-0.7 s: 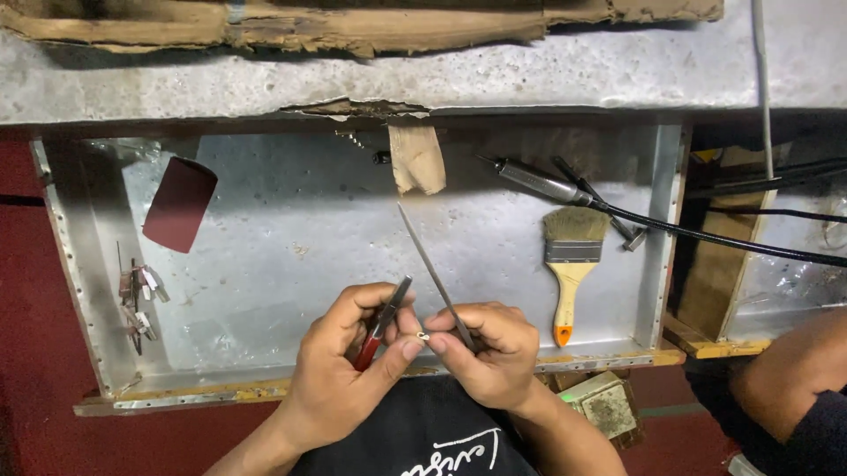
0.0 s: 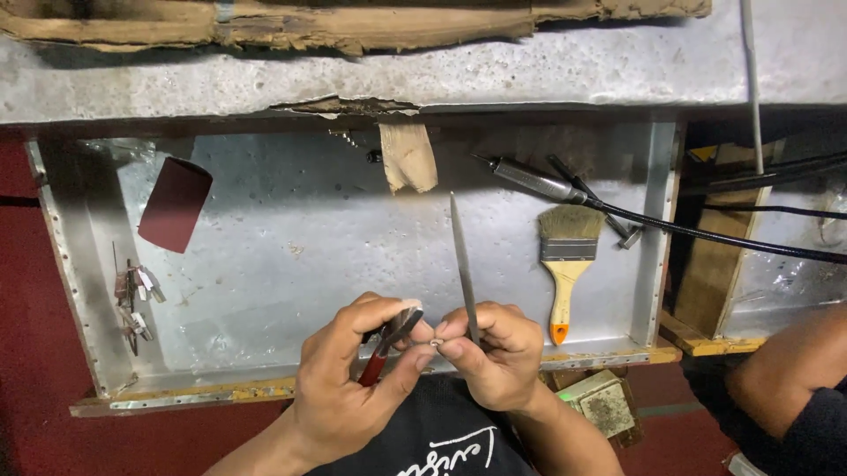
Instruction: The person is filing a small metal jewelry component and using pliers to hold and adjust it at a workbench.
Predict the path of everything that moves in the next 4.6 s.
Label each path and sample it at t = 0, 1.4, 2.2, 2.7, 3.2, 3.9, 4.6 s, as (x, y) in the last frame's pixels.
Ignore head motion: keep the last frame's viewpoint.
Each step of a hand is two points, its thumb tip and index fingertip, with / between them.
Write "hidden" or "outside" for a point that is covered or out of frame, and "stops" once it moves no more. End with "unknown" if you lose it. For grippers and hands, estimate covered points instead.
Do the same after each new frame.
long metal hand file: (464, 274) (459, 254) (460, 249) (471, 258) (506, 219) (455, 231) (447, 235)
red-handled pliers: (384, 348) (405, 402) (419, 405) (409, 368) (409, 342) (338, 214) (340, 207)
small metal jewelry component: (435, 344) (449, 363) (453, 361) (445, 349) (462, 315) (407, 186) (411, 179)
left hand: (427, 353)/(407, 307) (450, 378)/(419, 365) (447, 373)/(430, 369) (445, 361)/(421, 331) (397, 344)/(431, 300) (346, 211)/(394, 184) (319, 194)/(402, 170)
right hand: (446, 343)/(442, 332) (456, 351)/(444, 346) (455, 349)/(442, 342) (452, 345)/(451, 338) (472, 314)/(467, 312) (474, 284)/(483, 251) (475, 284)/(472, 256)

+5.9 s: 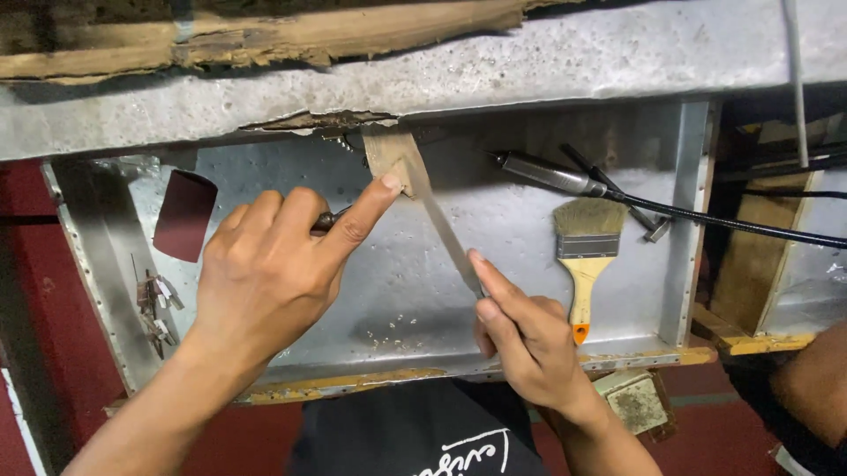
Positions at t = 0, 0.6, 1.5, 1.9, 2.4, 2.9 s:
right hand: (486, 306)/(477, 259) (469, 301)/(462, 259) (470, 301)/(466, 263) (478, 309)/(474, 267) (466, 293)/(465, 253) (466, 295)/(463, 258)

